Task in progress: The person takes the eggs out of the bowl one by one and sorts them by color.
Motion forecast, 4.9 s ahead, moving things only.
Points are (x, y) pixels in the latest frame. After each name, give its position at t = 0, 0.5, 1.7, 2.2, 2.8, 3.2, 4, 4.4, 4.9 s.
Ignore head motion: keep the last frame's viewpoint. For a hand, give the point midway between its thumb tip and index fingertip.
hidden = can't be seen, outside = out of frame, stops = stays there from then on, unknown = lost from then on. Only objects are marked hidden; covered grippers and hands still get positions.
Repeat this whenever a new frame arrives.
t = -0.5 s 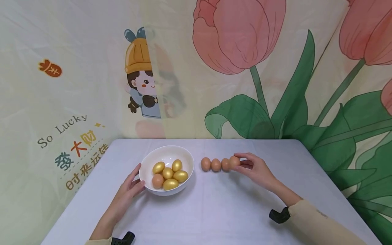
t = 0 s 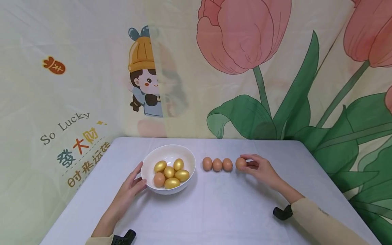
right hand: (240, 164) (239, 164) (237, 164) (238, 164) (239, 159) (224, 163) (183, 167) (169, 169) (158, 174)

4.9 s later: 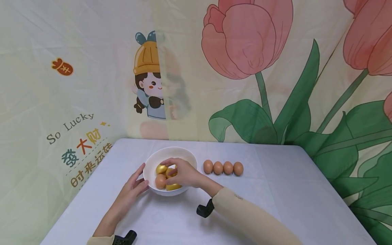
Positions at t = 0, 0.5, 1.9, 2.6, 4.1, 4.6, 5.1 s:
brown egg: (160, 181) (158, 180) (155, 178) (158, 172) (224, 165) (243, 167) (251, 167)
right hand: (161, 175) (156, 178) (151, 179) (153, 174) (221, 167) (240, 168) (249, 167)

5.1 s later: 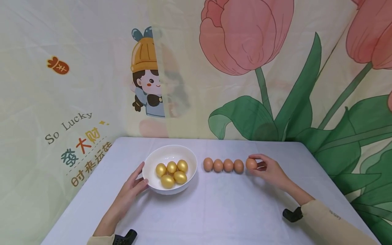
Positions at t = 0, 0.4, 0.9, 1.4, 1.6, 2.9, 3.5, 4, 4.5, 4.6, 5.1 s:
right hand: (249, 165) (249, 168) (247, 168) (247, 168) (247, 168) (247, 168) (252, 160) (238, 156) (203, 161) (197, 162) (174, 163)

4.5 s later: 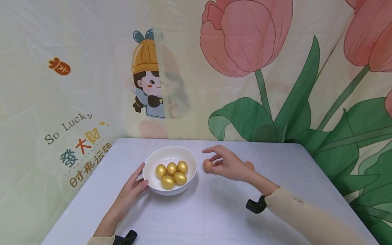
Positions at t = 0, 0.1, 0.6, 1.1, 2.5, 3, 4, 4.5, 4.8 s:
golden egg: (161, 171) (161, 171) (161, 171) (161, 171) (155, 174) (156, 174) (162, 167) (190, 163) (205, 167)
right hand: (203, 161) (197, 162) (174, 163) (163, 166) (152, 174) (152, 175) (159, 168) (187, 164) (203, 168)

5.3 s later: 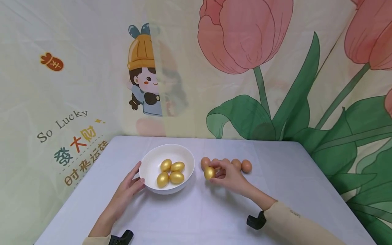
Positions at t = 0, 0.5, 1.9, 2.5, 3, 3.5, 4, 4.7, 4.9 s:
golden egg: (166, 165) (166, 165) (166, 165) (166, 165) (166, 165) (166, 165) (166, 165) (156, 172) (154, 173)
right hand: (208, 174) (206, 179) (205, 178) (208, 179) (204, 166) (177, 164) (165, 164) (154, 170) (151, 172)

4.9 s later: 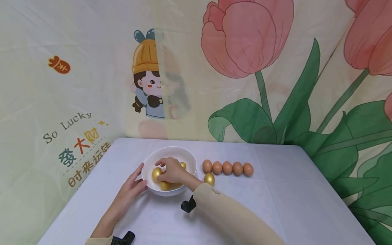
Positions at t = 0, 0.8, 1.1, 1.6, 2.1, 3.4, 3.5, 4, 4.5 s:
golden egg: (157, 175) (156, 174) (158, 169) (167, 170) (191, 168) (221, 178) stops
right hand: (154, 174) (152, 174) (153, 170) (162, 171) (188, 170) (218, 179) stops

